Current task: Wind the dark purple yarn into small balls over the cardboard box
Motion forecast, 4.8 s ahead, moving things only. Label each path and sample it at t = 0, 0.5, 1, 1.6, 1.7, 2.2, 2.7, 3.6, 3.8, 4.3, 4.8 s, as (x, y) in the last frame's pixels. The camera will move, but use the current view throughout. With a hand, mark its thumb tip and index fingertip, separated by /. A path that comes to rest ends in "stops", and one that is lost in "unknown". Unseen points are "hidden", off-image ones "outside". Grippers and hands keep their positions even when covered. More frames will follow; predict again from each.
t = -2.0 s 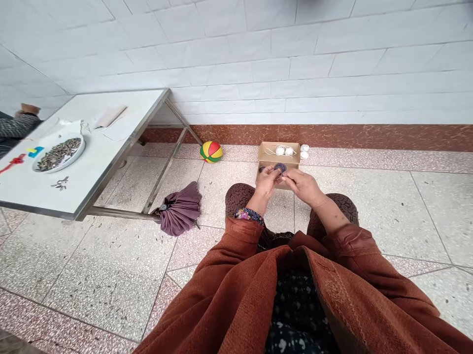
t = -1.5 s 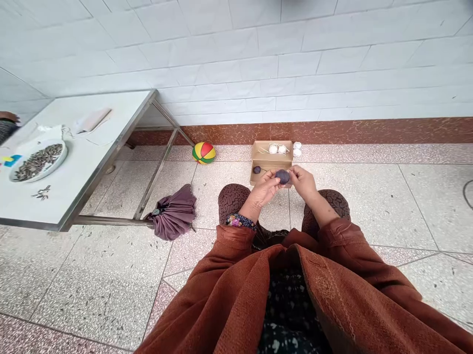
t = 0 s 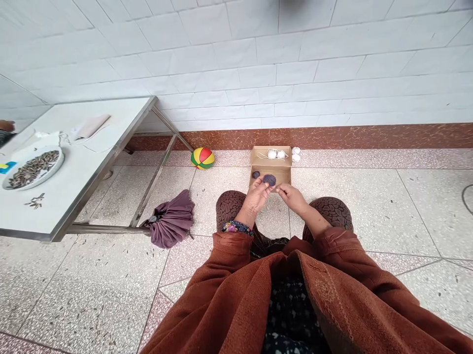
larger dark purple yarn ball: (269, 181) (277, 189) (271, 184) (277, 185) (276, 184) (269, 184) (277, 184) (271, 186) (280, 189) (270, 184) (270, 182)
left hand: (272, 184)/(268, 177) (279, 194)/(275, 182) (276, 186)/(271, 180) (276, 186)/(278, 179) (275, 186)/(277, 178) (275, 186)/(268, 179) (276, 186)/(274, 180) (277, 191)/(272, 184) (281, 194)/(278, 184) (275, 186)/(267, 182) (272, 183)/(267, 179)
right hand: (275, 189)/(276, 194) (276, 177)/(277, 182) (275, 190)/(274, 193) (280, 184)/(279, 186) (280, 185)/(279, 187) (276, 193)/(275, 195) (276, 176)/(276, 180) (276, 186)/(276, 190) (280, 177)/(281, 182) (274, 190)/(274, 193) (274, 187)/(276, 192)

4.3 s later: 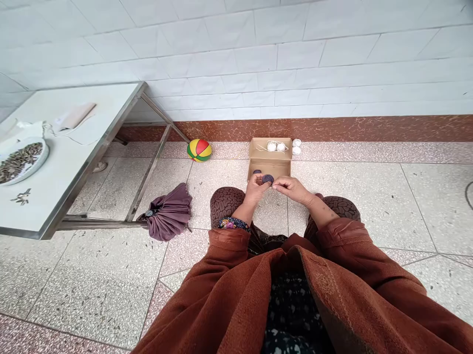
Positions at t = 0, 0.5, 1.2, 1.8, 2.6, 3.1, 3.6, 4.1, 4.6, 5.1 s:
larger dark purple yarn ball: (268, 180) (268, 178) (267, 176) (274, 174) (272, 164) (276, 173) (268, 165) (268, 163) (272, 170) (268, 166)
left hand: (273, 183)/(265, 177) (270, 180)/(265, 174) (269, 178)/(263, 173) (274, 181)/(271, 169) (273, 169)/(269, 162) (278, 177)/(272, 168) (273, 169)/(267, 161) (269, 166)/(265, 158) (276, 176)/(272, 167) (273, 169)/(268, 162)
right hand: (272, 187)/(272, 189) (272, 183)/(274, 188) (272, 183)/(274, 188) (275, 159)/(276, 163) (275, 163)/(276, 169) (275, 162)/(276, 167) (270, 174)/(271, 178) (273, 164)/(276, 170) (275, 164)/(276, 169) (269, 176)/(271, 180)

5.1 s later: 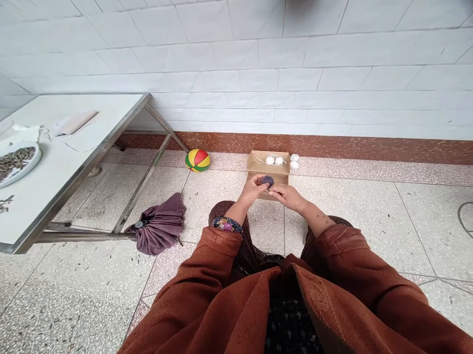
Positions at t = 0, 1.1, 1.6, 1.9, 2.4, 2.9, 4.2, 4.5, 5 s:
larger dark purple yarn ball: (268, 182) (274, 189) (266, 181) (275, 188) (267, 181) (274, 183) (267, 179) (273, 187) (266, 177)
left hand: (272, 185)/(267, 178) (275, 194)/(274, 179) (271, 186)/(267, 177) (276, 191)/(276, 179) (273, 185)/(269, 178) (275, 185)/(276, 176) (269, 183)/(268, 175) (275, 194)/(274, 178) (267, 181)/(264, 172)
right hand: (268, 193)/(270, 196) (276, 178)/(278, 183) (269, 191)/(270, 193) (276, 177)/(278, 182) (269, 189)/(271, 193) (274, 179)/(276, 184) (270, 186)/(273, 189) (275, 181)/(276, 185) (270, 186)/(272, 190)

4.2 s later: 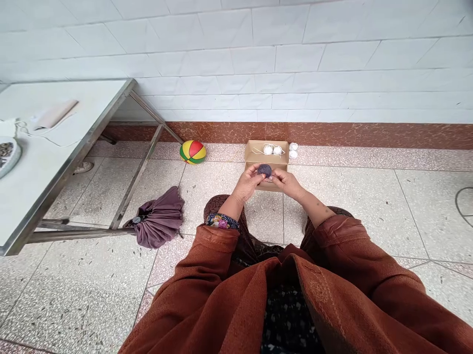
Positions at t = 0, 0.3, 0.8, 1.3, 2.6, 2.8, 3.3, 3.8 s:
larger dark purple yarn ball: (265, 171) (271, 179) (263, 168) (275, 180) (270, 179) (272, 175) (272, 179) (262, 172)
left hand: (266, 175)/(265, 166) (273, 186)/(271, 169) (264, 173)/(261, 163) (274, 187)/(273, 170) (272, 184)/(266, 166) (272, 182)/(268, 162) (274, 187)/(270, 165) (267, 178)/(259, 161)
right hand: (268, 178)/(271, 181) (272, 173)/(274, 176) (268, 178)/(270, 182) (274, 168)/(276, 172) (272, 172)/(274, 176) (273, 167)/(276, 174) (273, 170)/(275, 175) (265, 183)/(268, 186)

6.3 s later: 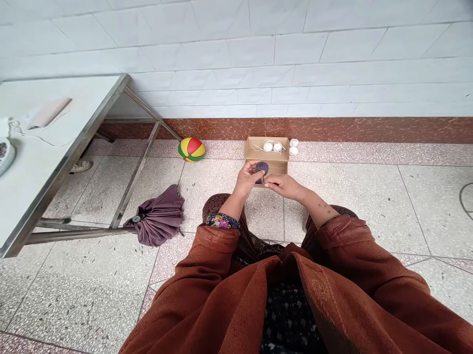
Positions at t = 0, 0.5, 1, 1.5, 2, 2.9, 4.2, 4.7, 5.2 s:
larger dark purple yarn ball: (262, 169) (274, 177) (260, 165) (268, 158) (263, 128) (266, 133) (267, 137) (268, 135) (278, 141)
left hand: (266, 172)/(261, 163) (275, 182)/(274, 167) (263, 170)/(259, 159) (270, 163)/(266, 147) (268, 135)/(261, 123) (271, 139)/(262, 130) (272, 142)/(264, 133) (271, 138)/(265, 131) (278, 144)/(277, 138)
right hand: (264, 185)/(266, 188) (274, 164)/(276, 169) (264, 182)/(267, 186) (266, 148)/(268, 153) (267, 151)/(266, 156) (268, 149)/(270, 155) (267, 148)/(270, 155) (266, 149)/(270, 156) (283, 132)/(279, 141)

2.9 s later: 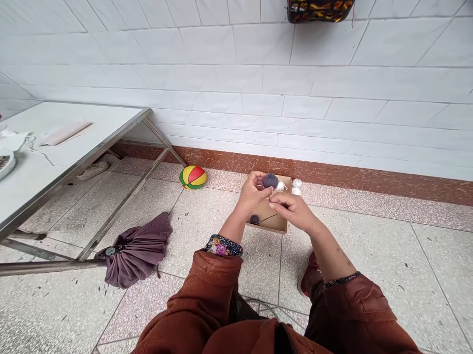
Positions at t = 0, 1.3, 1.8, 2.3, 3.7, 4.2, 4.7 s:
larger dark purple yarn ball: (270, 182) (270, 186) (271, 184) (281, 194) (274, 186) (279, 195) (283, 196)
left hand: (274, 189)/(266, 178) (275, 192)/(268, 181) (274, 189)/(268, 179) (280, 199)/(280, 189) (281, 193)/(276, 179) (285, 201)/(287, 187) (283, 202)/(288, 184)
right hand: (270, 203)/(271, 209) (268, 201)/(271, 208) (268, 200)/(272, 207) (287, 183)/(283, 190) (278, 192)/(281, 198) (282, 187)/(283, 194) unknown

